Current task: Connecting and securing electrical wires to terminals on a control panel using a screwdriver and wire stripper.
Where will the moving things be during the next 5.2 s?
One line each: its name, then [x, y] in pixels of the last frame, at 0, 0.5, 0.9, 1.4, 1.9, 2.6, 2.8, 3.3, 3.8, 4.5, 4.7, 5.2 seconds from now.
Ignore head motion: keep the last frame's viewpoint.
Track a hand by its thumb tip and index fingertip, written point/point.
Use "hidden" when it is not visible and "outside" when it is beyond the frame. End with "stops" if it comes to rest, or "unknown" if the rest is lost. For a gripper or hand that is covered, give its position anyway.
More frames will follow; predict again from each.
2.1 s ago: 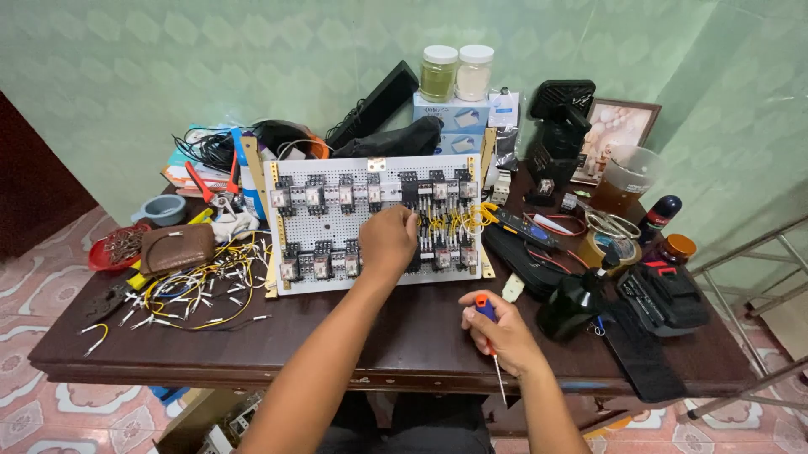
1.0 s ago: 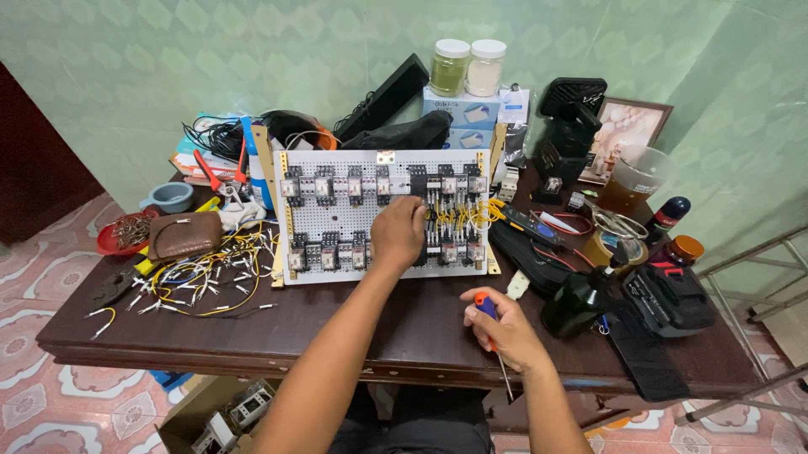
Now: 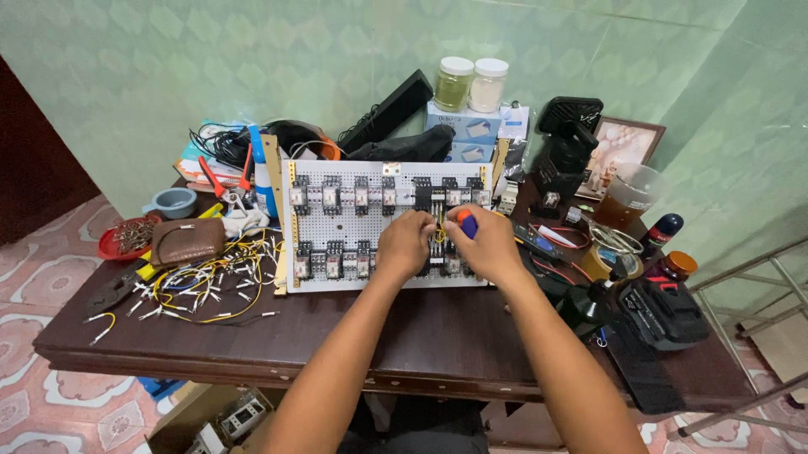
orange and blue screwdriver: [475, 240] [470, 238] [476, 247] [497, 242] [494, 243] [444, 214] [443, 214] [434, 214] stops
right hand: [447, 225]/[449, 218] [443, 221]/[443, 220] [446, 221]/[443, 222] [467, 215]/[464, 210] [484, 239]/[489, 224] [436, 222]/[440, 213] [437, 221]/[442, 213] [434, 224]/[427, 213] [442, 219]/[427, 206] [441, 220]/[429, 207] [441, 215]/[431, 209] [433, 219]/[433, 210]

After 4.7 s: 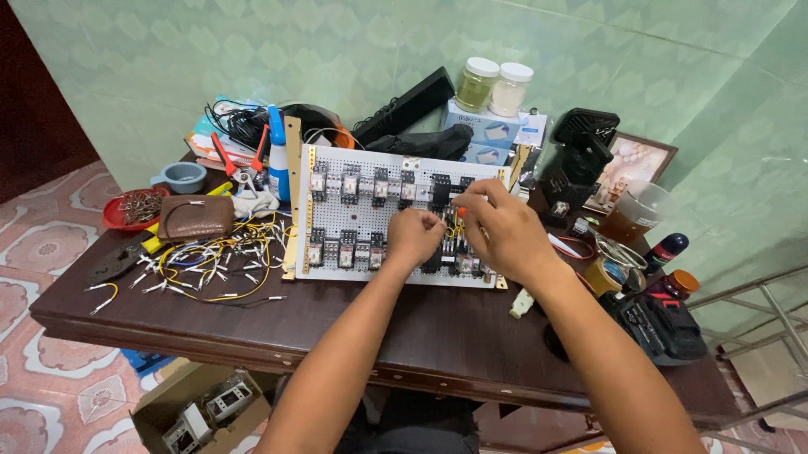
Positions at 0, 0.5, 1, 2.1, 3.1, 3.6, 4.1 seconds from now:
right hand: [467, 213]/[457, 206] [459, 216]/[459, 207] [459, 219]/[461, 213] [467, 213]/[462, 213] [460, 222]/[462, 199] [468, 232]/[458, 209] [452, 222]/[460, 208]

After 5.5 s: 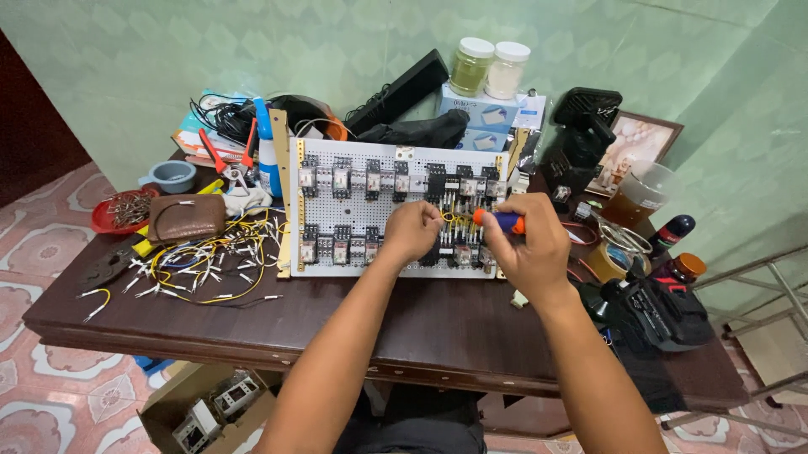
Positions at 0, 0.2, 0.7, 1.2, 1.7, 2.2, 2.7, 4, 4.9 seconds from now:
orange and blue screwdriver: [484, 218] [482, 222] [475, 225] [478, 233] [490, 260] [481, 264] [457, 258] [460, 253] [463, 253]
right hand: [487, 214]/[499, 211] [485, 216]/[498, 214] [474, 232]/[492, 224] [479, 244]/[491, 235] [499, 267]/[512, 263] [484, 274]/[498, 269] [451, 268]/[452, 265] stops

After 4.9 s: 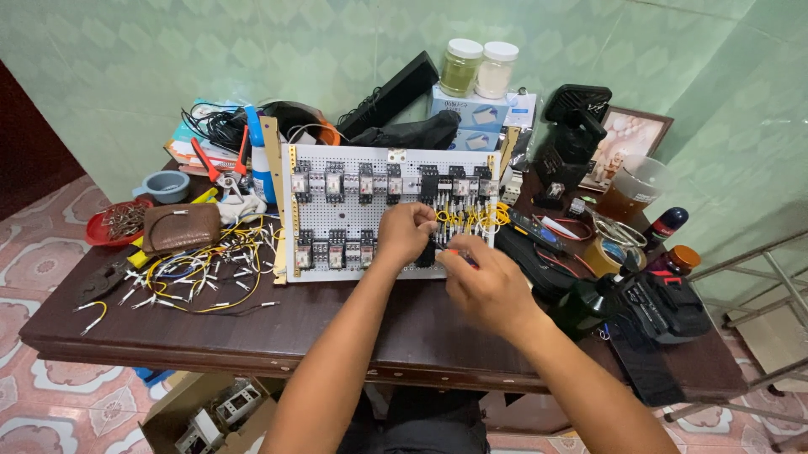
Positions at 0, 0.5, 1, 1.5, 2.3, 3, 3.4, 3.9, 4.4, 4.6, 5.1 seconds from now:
orange and blue screwdriver: [457, 253] [454, 256] [457, 257] [510, 331] [501, 334] [500, 334] [501, 334] [502, 334] [493, 307] [487, 281] [464, 261]
right hand: [450, 267]/[445, 262] [455, 267]/[446, 262] [463, 276]/[458, 270] [531, 306]/[533, 299] [518, 304]/[515, 304] [520, 305]/[518, 301] [520, 306]/[517, 301] [521, 306]/[519, 301] [521, 311]/[519, 307] [500, 293]/[503, 289] [467, 274]/[467, 269]

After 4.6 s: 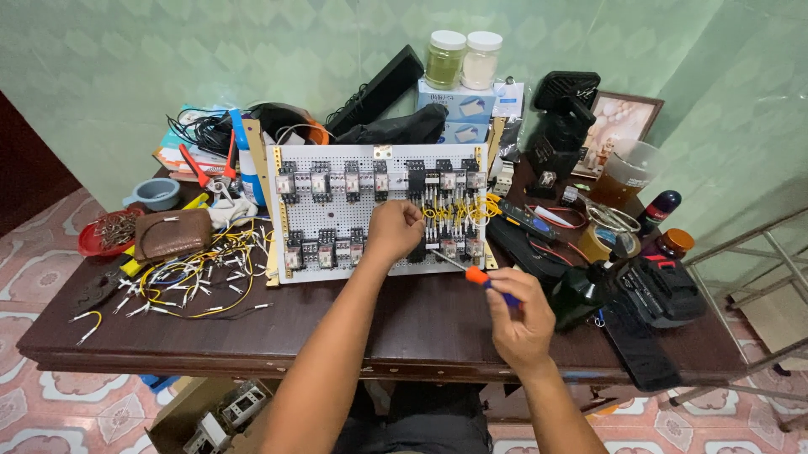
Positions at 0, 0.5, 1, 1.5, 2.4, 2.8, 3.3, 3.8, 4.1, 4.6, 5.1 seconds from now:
orange and blue screwdriver: [476, 275] [452, 256] [448, 249] [442, 248] [437, 247] [441, 247] [442, 258] [444, 255] [451, 253] [480, 292] [492, 308]
left hand: [420, 223]/[419, 221] [420, 224]/[420, 222] [421, 223]/[422, 222] [422, 223]/[422, 221] [422, 223]/[423, 222] [426, 221]/[425, 222] [426, 213]/[422, 220] [424, 213]/[422, 219] [425, 213]/[424, 218] [424, 208]/[420, 220] [419, 203]/[419, 209]
right hand: [489, 286]/[492, 282] [456, 269]/[455, 264] [435, 271]/[434, 256] [434, 260]/[439, 243] [436, 260]/[438, 247] [442, 273]/[438, 258] [436, 268]/[439, 259] [434, 253]/[434, 251] [439, 251]/[440, 250] [503, 280]/[495, 290] [518, 297]/[506, 300]

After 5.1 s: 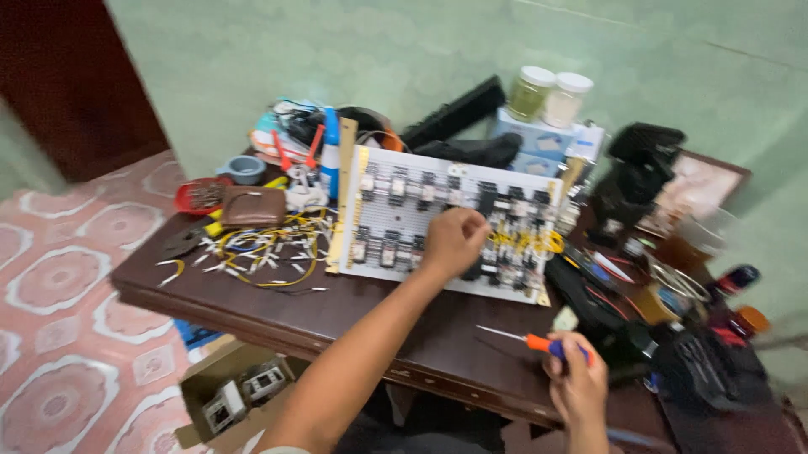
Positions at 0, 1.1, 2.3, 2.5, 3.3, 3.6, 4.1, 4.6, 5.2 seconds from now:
orange and blue screwdriver: [537, 343] [536, 340] [522, 351] [494, 348] [488, 342] [490, 339] [487, 350] [490, 348] [479, 367]
short white wire: hidden hidden [420, 271] [437, 299] [441, 323] [442, 332] [436, 346] [441, 346] [429, 331]
left hand: [488, 224]/[486, 230] [244, 240]/[247, 226] [400, 307]/[400, 302] [424, 329]/[425, 325] [424, 318]/[427, 319] [426, 329]/[423, 338] [436, 320]/[432, 329] [440, 327]/[442, 327] [423, 296]/[427, 295]
right hand: [567, 338]/[552, 339] [560, 336]/[549, 336] [497, 340]/[497, 337] [466, 328]/[469, 310] [461, 327]/[457, 323] [460, 324]/[457, 318] [456, 335]/[455, 326] [457, 334]/[461, 325] [446, 357]/[449, 360]

